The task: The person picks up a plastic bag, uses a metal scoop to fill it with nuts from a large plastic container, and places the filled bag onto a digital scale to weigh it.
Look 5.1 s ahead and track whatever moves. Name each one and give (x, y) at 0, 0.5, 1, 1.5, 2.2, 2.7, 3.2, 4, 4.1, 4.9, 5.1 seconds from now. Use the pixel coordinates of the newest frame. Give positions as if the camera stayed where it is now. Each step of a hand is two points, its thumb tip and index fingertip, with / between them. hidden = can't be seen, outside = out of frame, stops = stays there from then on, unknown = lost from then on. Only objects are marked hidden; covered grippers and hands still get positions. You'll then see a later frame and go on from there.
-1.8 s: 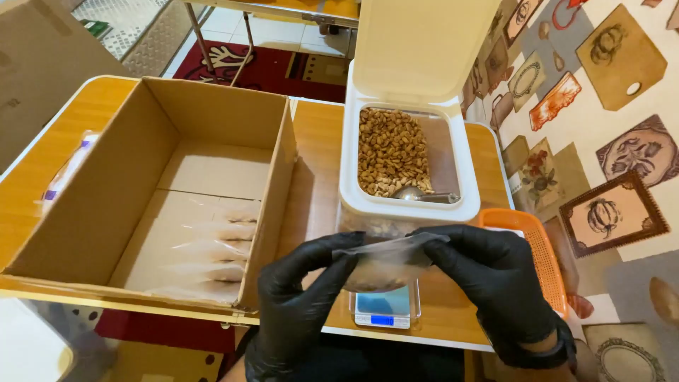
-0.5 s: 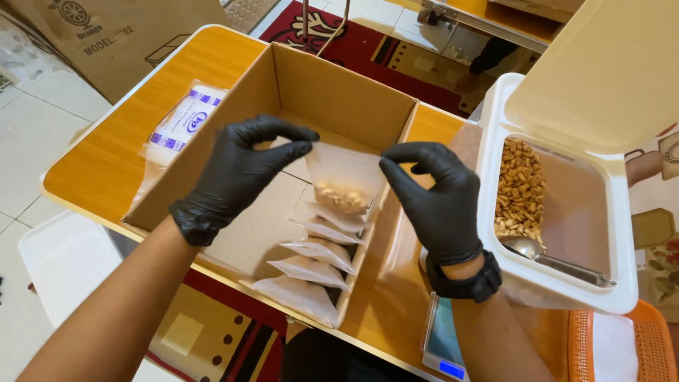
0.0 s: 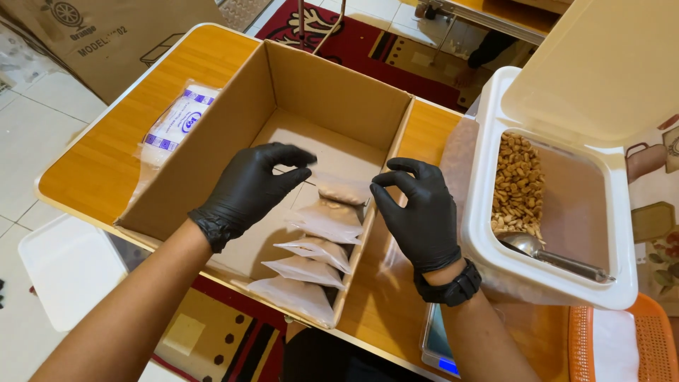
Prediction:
empty clear plastic bag: hidden hidden hidden hidden hidden hidden (655, 363) outside outside (462, 345) (464, 341)
left hand: (313, 174)/(313, 164) (294, 217)/(307, 212) (312, 190)/(318, 186) (321, 200)/(326, 185) (311, 186)/(315, 173) (478, 354)/(490, 347) outside outside outside (406, 308)/(417, 303) (412, 312)/(423, 303)
right hand: (379, 185)/(378, 184) (364, 189)/(366, 174) (365, 180)/(367, 179) (351, 207)/(358, 183) (377, 224)/(377, 220) (519, 354)/(513, 344) outside outside outside (527, 346)/(506, 333) (528, 342)/(509, 332)

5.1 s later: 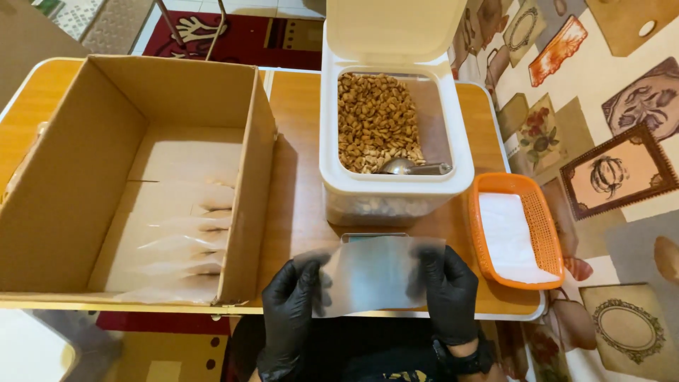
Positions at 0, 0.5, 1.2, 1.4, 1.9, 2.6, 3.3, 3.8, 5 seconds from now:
empty clear plastic bag: (369, 275) (368, 278) (368, 283) (369, 284) (367, 283) (371, 266) (363, 261) (342, 257) (375, 276)
left hand: (315, 267)/(326, 256) (313, 266)/(317, 252) (314, 265)/(319, 257) (312, 263)/(317, 257) (302, 264)/(316, 263) (346, 276)/(362, 261) (349, 275)/(357, 266) (355, 277)/(365, 268) (356, 283)/(371, 267)
right hand: (427, 254)/(415, 252) (427, 256)/(415, 255) (428, 258)/(419, 258) (430, 259)/(418, 260) (433, 254)/(418, 262) (393, 284)/(392, 250) (398, 287)/(395, 254) (387, 277)/(381, 250) (401, 271)/(394, 259)

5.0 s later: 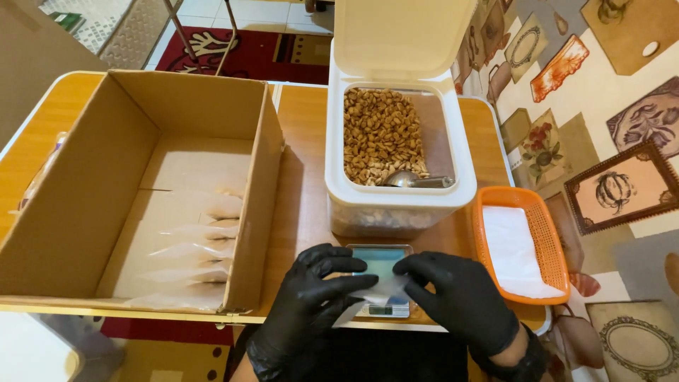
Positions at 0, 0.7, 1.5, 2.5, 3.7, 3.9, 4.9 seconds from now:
empty clear plastic bag: (378, 286) (370, 265) (373, 271) (369, 269) (375, 272) (371, 271) (359, 265)
left hand: (359, 293)/(374, 277) (358, 282)/(368, 249) (344, 285)/(335, 268) (357, 289)/(357, 286) (348, 287)/(340, 272) (350, 275)/(341, 268) (347, 288)/(339, 292)
right hand: (404, 282)/(398, 270) (402, 276)/(403, 260) (401, 282)/(411, 266) (396, 281)/(401, 272) (407, 285)/(411, 297) (402, 292)/(403, 300) (382, 286)/(396, 253)

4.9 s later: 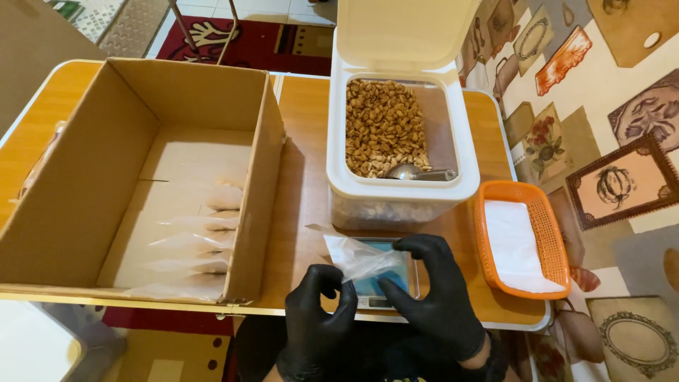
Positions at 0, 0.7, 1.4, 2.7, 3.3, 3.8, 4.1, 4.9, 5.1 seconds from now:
empty clear plastic bag: (361, 258) (359, 256) (359, 252) (364, 255) (366, 257) (365, 258) (369, 258) (378, 261) (370, 270)
left hand: (348, 281)/(340, 285) (349, 279)/(337, 274) (344, 282)/(339, 274) (340, 282)/(336, 283) (340, 274)/(331, 261) (337, 280)/(336, 283) (341, 274)/(339, 279) (347, 269)/(349, 265) (361, 279)/(353, 256)
right hand: (384, 280)/(398, 247) (392, 271)/(396, 256) (401, 269)/(399, 265) (399, 272)/(407, 275) (394, 278)/(406, 281) (395, 281)/(406, 275) (399, 281)/(408, 274) (407, 302)/(387, 280) (400, 302)/(381, 289)

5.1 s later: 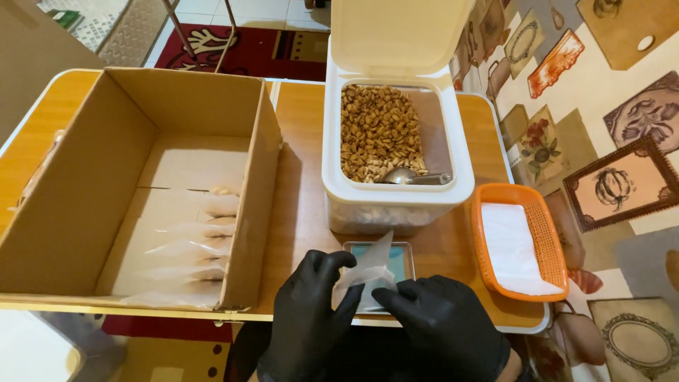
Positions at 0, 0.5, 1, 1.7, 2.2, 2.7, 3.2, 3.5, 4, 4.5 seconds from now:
empty clear plastic bag: (368, 276) (363, 268) (359, 264) (359, 270) (364, 272) (364, 271) (367, 263) (368, 261) stops
left hand: (359, 286)/(350, 263) (339, 274)/(334, 260) (335, 278)/(334, 265) (337, 286)/(338, 256) (342, 283)/(345, 272) (340, 274)/(344, 263) (355, 285)/(361, 274) (346, 279)/(339, 286) (338, 287)/(340, 292) (338, 292)/(340, 286)
right hand: (398, 309)/(379, 295) (404, 318)/(375, 291) (380, 316)/(368, 283) (389, 316)/(392, 289) (413, 313)/(386, 280) (394, 306)/(385, 300) (384, 287)/(396, 269) (396, 279)/(398, 273) (398, 284)/(410, 290) (406, 283)/(411, 286)

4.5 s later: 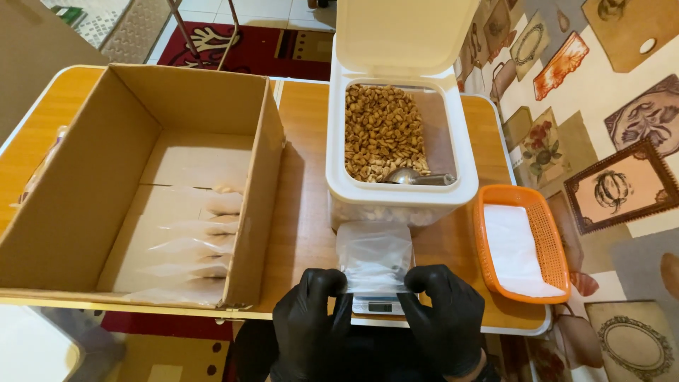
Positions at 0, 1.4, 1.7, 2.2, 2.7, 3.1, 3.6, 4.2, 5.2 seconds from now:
empty clear plastic bag: (375, 259) (377, 264) (379, 266) (387, 276) (380, 280) (370, 283) (387, 294) (376, 285) (381, 255)
metal scoop: (416, 177) (416, 177) (416, 177) (416, 177) (416, 177) (416, 177) (416, 177) (405, 180) (381, 181)
left hand: (339, 290)/(342, 285) (340, 289)/(343, 286) (362, 289)/(360, 284) (362, 276)/(361, 268) (356, 280)/(356, 280) (358, 293)/(352, 285) (381, 346)/(393, 248) (384, 310)/(385, 257) (388, 269)/(385, 216)
right hand: (408, 282)/(413, 285) (404, 286)/(416, 295) (399, 282)/(413, 284) (408, 317)/(391, 294) (404, 314)/(384, 299) (389, 327)/(379, 311) (421, 315)/(411, 304) (408, 187)/(416, 169) (393, 183)/(402, 178)

